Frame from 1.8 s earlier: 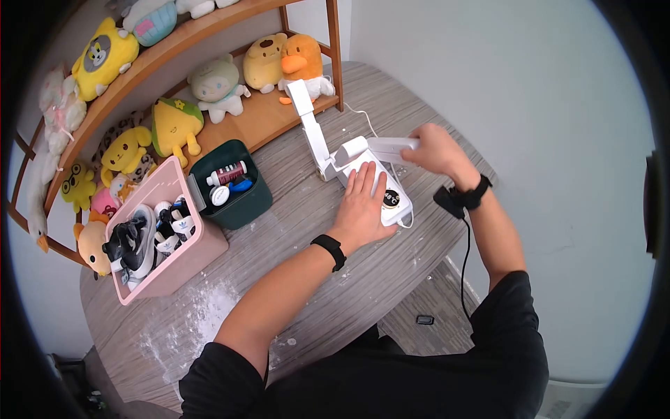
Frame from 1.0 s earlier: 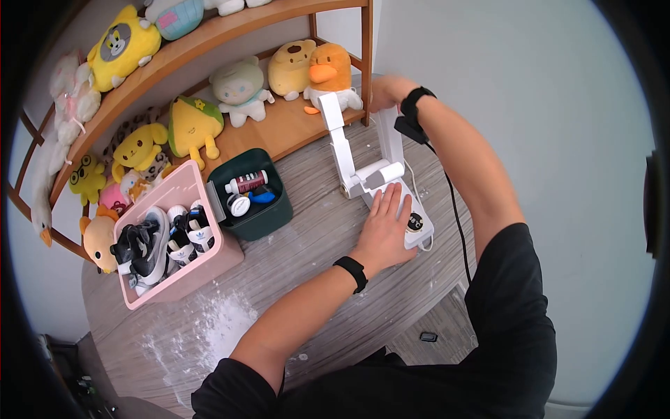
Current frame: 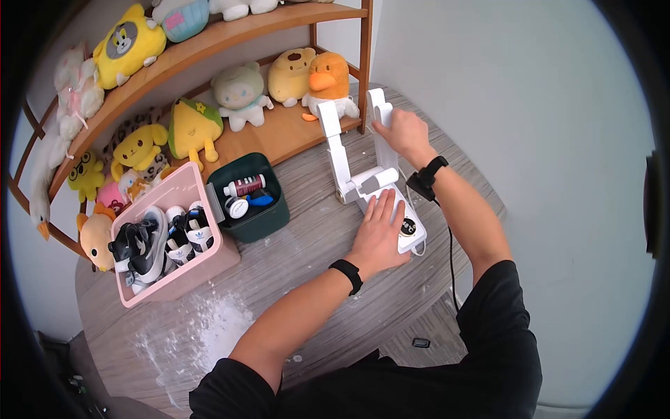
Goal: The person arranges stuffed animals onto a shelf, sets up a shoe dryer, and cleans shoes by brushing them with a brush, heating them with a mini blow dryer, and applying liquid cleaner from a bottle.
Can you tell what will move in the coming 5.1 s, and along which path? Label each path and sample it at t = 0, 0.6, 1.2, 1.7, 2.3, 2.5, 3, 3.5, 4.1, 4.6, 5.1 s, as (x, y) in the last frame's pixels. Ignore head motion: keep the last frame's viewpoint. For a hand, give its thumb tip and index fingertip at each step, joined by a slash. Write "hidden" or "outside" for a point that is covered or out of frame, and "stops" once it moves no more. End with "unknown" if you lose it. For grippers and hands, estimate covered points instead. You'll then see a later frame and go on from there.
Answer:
left hand: (406, 250)/(400, 202) (407, 245)/(397, 198) (407, 244)/(398, 196) (406, 243)/(399, 197) (406, 244)/(398, 197) (407, 244)/(398, 197) (407, 244)/(399, 197) (348, 214)/(337, 203) (336, 164)/(342, 169) (347, 178)/(346, 183) (352, 176)/(349, 180)
right hand: (373, 125)/(394, 124) (379, 115)/(388, 107) (402, 154)/(409, 151) (389, 156)/(390, 156) (391, 158)/(390, 159) (390, 160)/(391, 164) (391, 162)/(393, 166) (421, 154)/(411, 148) (383, 146)/(375, 153) (403, 159)/(399, 161) (398, 246)/(419, 208)

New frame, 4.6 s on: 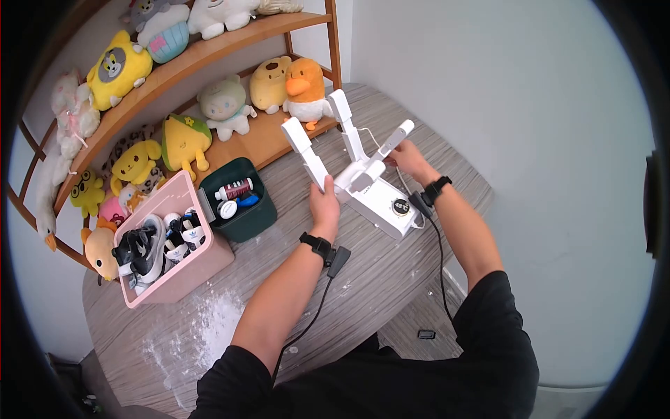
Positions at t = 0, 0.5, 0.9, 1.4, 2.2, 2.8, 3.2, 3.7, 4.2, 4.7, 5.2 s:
white folding shoe dryer: (371, 191) (369, 190) (365, 181) (362, 192) (363, 181) (364, 181) (361, 180) stops
dark green plastic bin: (238, 201) (238, 201) (238, 201) (238, 201) (238, 201) (238, 201) (238, 201) (238, 201) (238, 201) (238, 201) (262, 224)
left hand: (327, 174)/(328, 179) (332, 172)/(331, 176) (316, 283)/(310, 266) (261, 383)/(251, 368) (270, 388)/(255, 372) (269, 390)/(256, 373) unknown
right hand: (381, 151)/(378, 154) (381, 233)/(399, 196) (383, 219)/(395, 181) (374, 317)/(381, 312) (388, 196)/(402, 189) (390, 215)/(391, 183) (383, 223)/(391, 187) (384, 221)/(391, 187) (384, 219)/(393, 187) (278, 284)/(269, 249) (282, 241)/(282, 237)

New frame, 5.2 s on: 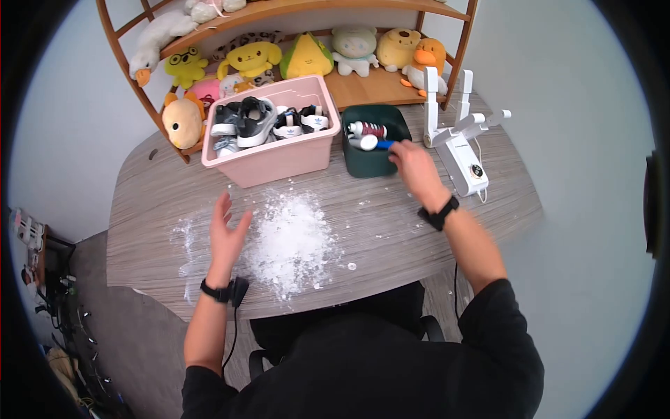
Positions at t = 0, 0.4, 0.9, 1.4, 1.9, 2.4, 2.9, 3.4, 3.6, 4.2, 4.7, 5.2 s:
dark green plastic bin: (375, 142) (364, 237) (349, 242) (349, 242) (349, 242) (349, 242) (349, 242) (349, 242) (349, 242) (349, 242) (348, 238) (396, 127)
white bottle with blue label: (366, 142) (345, 238) (334, 248) (267, 234) (274, 224) (297, 199) (291, 202) stops
brush with blue handle: (385, 145) (385, 145) (360, 246) (357, 242) (405, 193) (397, 201) (402, 198) stops
black and red mini blow dryer: hidden (350, 262) (350, 262) (350, 262) (350, 262) (350, 262) (359, 253) (272, 204) (251, 224) (256, 234) (258, 249) (258, 249)
maroon bottle with white cap: (370, 130) (370, 130) (370, 130) (370, 130) (370, 130) (370, 130) (370, 130) (370, 130) (336, 240) (337, 249) (357, 241) (375, 234)
left hand: (248, 212)/(225, 194) (336, 272)/(348, 255) (323, 258)/(336, 238) (265, 252)/(260, 236) (279, 239)/(269, 228) (296, 220)/(286, 207) (333, 271)/(331, 256) (268, 248)/(258, 232) (255, 254)/(240, 249) (271, 277)/(244, 257) (343, 289)/(338, 275) (388, 149)/(386, 139)
right hand: (393, 159)/(394, 156) (378, 279)/(378, 271) (369, 260)/(371, 243) (372, 250)/(374, 246) (419, 208)/(411, 206) (406, 220)/(409, 204) (380, 244)/(377, 228) (389, 230)/(383, 213) (376, 254)/(352, 239) (342, 254)/(337, 243) (389, 233)/(394, 210) (381, 252)/(395, 215)

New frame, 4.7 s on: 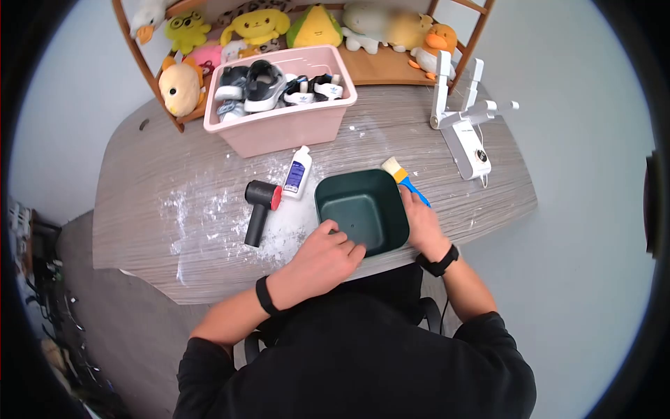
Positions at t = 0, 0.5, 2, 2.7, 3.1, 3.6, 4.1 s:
dark green plastic bin: (361, 213) (411, 105) (369, 94) stops
black and red mini blow dryer: (260, 205) (260, 205) (260, 201) (383, 145) stops
maroon bottle with white cap: (365, 219) (390, 211) (373, 220) (421, 202) (419, 193) (371, 201) (352, 197)
left hand: (357, 266)/(353, 250) (404, 125)/(403, 114) (261, 224)/(247, 223) (391, 153)/(383, 157) (391, 160)/(376, 163) (373, 208)/(367, 189) (356, 210)/(355, 190)
right hand: (397, 210)/(403, 187) (389, 229)/(405, 192) (376, 234)/(382, 210) (421, 215)/(430, 198) (422, 206)/(431, 189) (411, 212)/(420, 189) (418, 212)/(423, 199)

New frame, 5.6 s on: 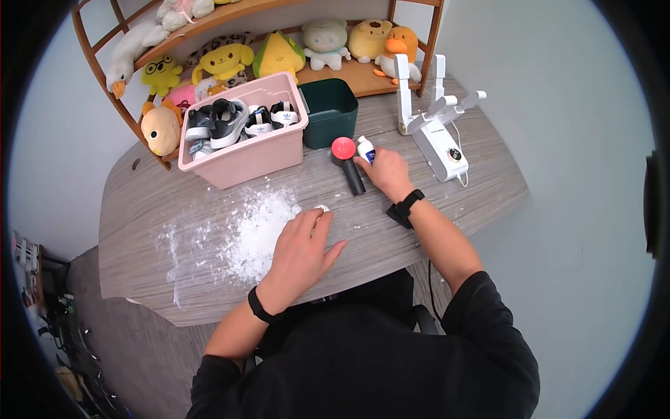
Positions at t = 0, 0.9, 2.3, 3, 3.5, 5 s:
brush with blue handle: hidden (420, 185) (415, 199) (394, 214) (390, 202) (358, 178)
black and red mini blow dryer: (348, 162) (333, 176) (346, 158) stops
maroon bottle with white cap: (321, 211) (321, 211) (321, 211) (317, 180) (339, 173) (335, 166)
left hand: (340, 243)/(330, 213) (320, 176)/(334, 165) (337, 213)/(342, 182) (327, 206)/(339, 197) (343, 187)/(336, 157) (343, 180)/(334, 163)
right hand: (356, 161)/(377, 160) (417, 196)/(423, 195) (416, 200)/(417, 203) (398, 217)/(397, 218) (386, 206)/(395, 205) (356, 185)/(368, 190)

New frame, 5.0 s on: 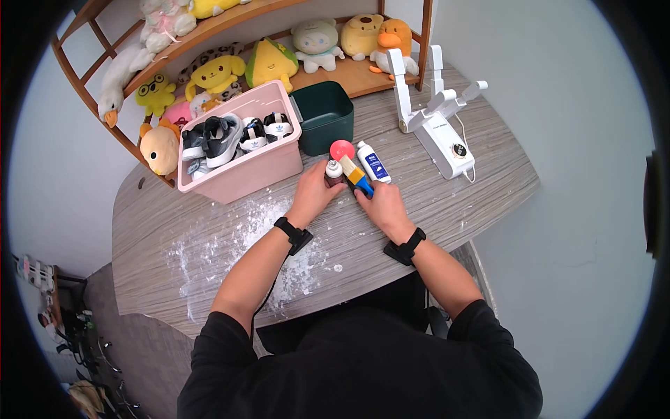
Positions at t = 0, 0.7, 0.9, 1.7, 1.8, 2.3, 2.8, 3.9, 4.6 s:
brush with blue handle: (361, 181) (359, 195) (366, 192) (373, 197) (371, 200) (313, 196) (318, 196) (318, 193) (323, 208)
maroon bottle with white cap: (334, 174) (329, 189) (325, 179) (326, 171) (328, 173) (328, 173) (328, 173) (328, 173) (329, 167)
left hand: (344, 186)/(333, 170) (339, 196)/(331, 172) (334, 188)/(327, 170) (334, 185)/(325, 169) (330, 187)/(320, 165) (309, 191)/(308, 197) (315, 198)/(301, 201) (329, 229)/(320, 198) (337, 180)/(326, 165)
right hand: (358, 192)/(371, 195) (360, 205)/(364, 206) (365, 202)/(369, 204) (372, 208)/(374, 210) (370, 210)/(371, 212) (334, 228)/(339, 218) (361, 208)/(365, 200) (354, 180)/(367, 179) (377, 173)/(382, 158)

